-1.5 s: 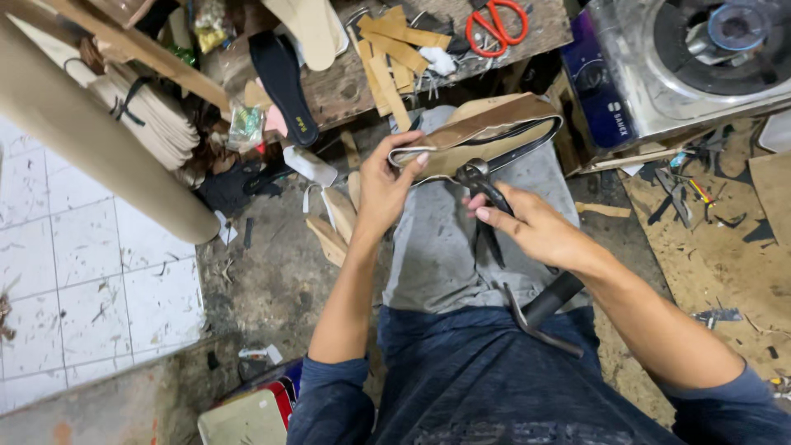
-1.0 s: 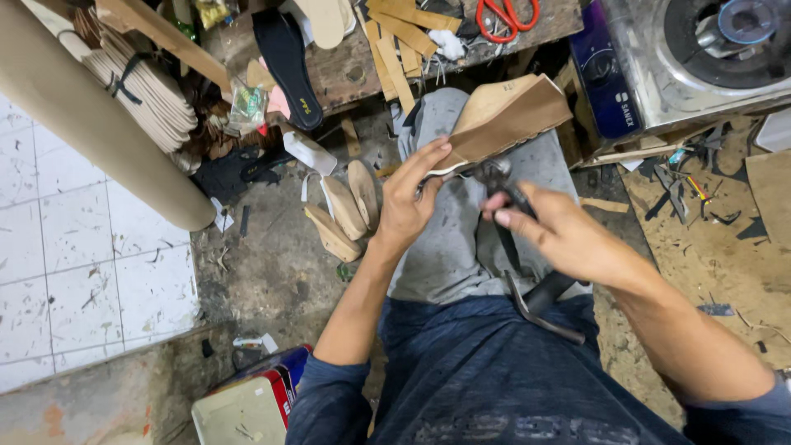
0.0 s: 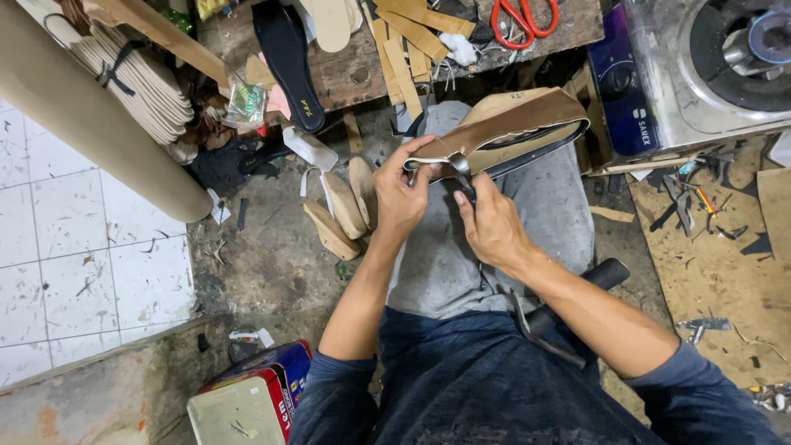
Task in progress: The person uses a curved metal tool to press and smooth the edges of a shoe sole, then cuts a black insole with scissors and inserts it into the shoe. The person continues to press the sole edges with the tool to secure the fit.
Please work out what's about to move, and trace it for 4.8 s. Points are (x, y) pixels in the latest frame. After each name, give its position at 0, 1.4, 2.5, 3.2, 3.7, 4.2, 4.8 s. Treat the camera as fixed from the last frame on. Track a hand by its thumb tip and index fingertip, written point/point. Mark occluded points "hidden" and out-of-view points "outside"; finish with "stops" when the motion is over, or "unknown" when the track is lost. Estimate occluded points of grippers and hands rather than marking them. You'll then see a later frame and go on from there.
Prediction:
bronze shoe on a wooden last: (501, 133) (504, 135) (475, 127) (485, 132) (529, 169) (520, 202) (747, 121)
dark metal lasting pincers: (467, 185) (467, 189) (468, 285) stops
left hand: (433, 164)/(432, 137) (444, 172)/(445, 129) (457, 167)/(462, 138) (470, 183)/(467, 153) (480, 151)/(487, 122) (520, 145)/(530, 132) (481, 163)/(491, 140)
right hand: (459, 196)/(473, 187) (466, 202)/(476, 188) (519, 232)/(522, 199) (547, 211)/(538, 202) (561, 214)/(536, 189) (577, 238)/(513, 212) (775, 177)/(751, 151)

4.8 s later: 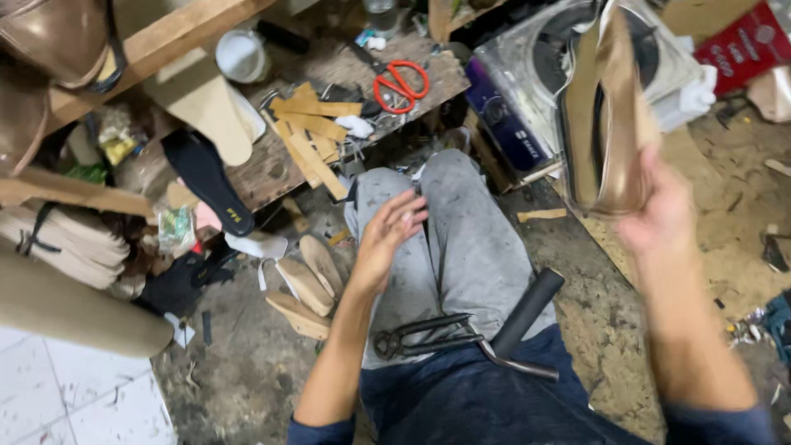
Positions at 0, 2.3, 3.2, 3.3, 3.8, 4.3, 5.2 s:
bronze shoe on a wooden last: hidden hidden (436, 203) (433, 197) (450, 188) (451, 185) (461, 180)
dark metal lasting pincers: (423, 336) (423, 336) (423, 336) (423, 336) (409, 345) (471, 293) (505, 159)
curved metal hammer with black handle: (522, 319) (522, 319) (522, 319) (538, 339) (548, 329) stops
left hand: (410, 215)/(413, 191) (398, 227)/(405, 206) (420, 171)/(412, 149) (427, 165)/(415, 139) (465, 154)/(448, 113) (439, 155)/(437, 119) (459, 180)/(458, 144)

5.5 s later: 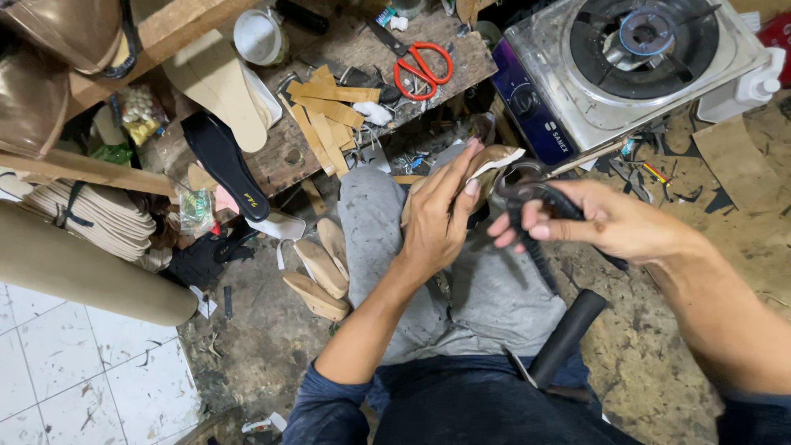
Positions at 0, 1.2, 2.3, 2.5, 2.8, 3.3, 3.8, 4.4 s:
bronze shoe on a wooden last: (480, 179) (475, 192) (464, 193) (468, 193) (464, 197) (463, 200) (461, 205) (460, 210)
dark metal lasting pincers: (541, 213) (524, 203) (495, 177) (493, 177) (494, 171) (495, 175) stops
left hand: (473, 182)/(474, 141) (485, 190)/(494, 142) (472, 179)/(479, 127) (470, 179)/(475, 129) (463, 169)/(469, 136) (464, 165)/(471, 137) (466, 161)/(476, 136) (469, 164)/(479, 139)
right hand: (535, 234)/(531, 233) (510, 210)/(509, 210) (508, 198)/(520, 183) (523, 199)/(526, 182) (523, 195)/(525, 182) (524, 197)/(524, 184) (524, 201)/(526, 186) (531, 202)/(532, 189)

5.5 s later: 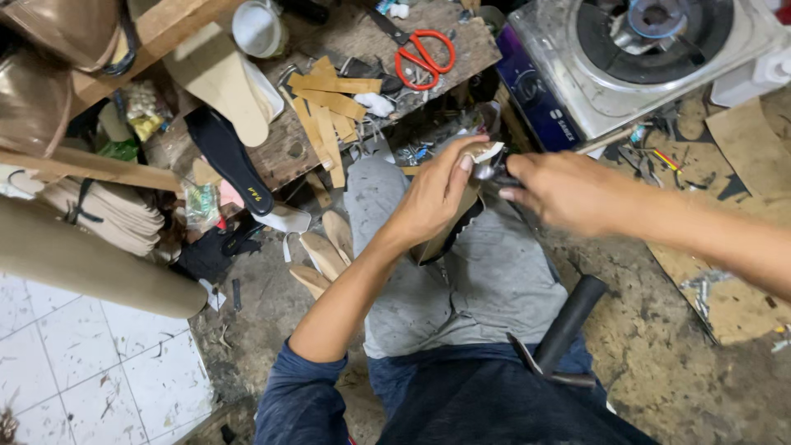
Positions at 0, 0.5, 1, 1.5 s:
bronze shoe on a wooden last: (457, 208) (458, 212) (439, 230) (453, 237)
dark metal lasting pincers: (501, 177) (501, 193) (500, 339) (500, 339)
curved metal hammer with black handle: (565, 328) (565, 328) (565, 328) (632, 272)
left hand: (469, 161)/(483, 138) (477, 170)/(493, 148) (421, 173)/(435, 144) (443, 186)/(451, 152)
right hand: (503, 197)/(527, 190) (505, 215)/(523, 202) (586, 327)/(552, 294) (647, 288)/(635, 258)

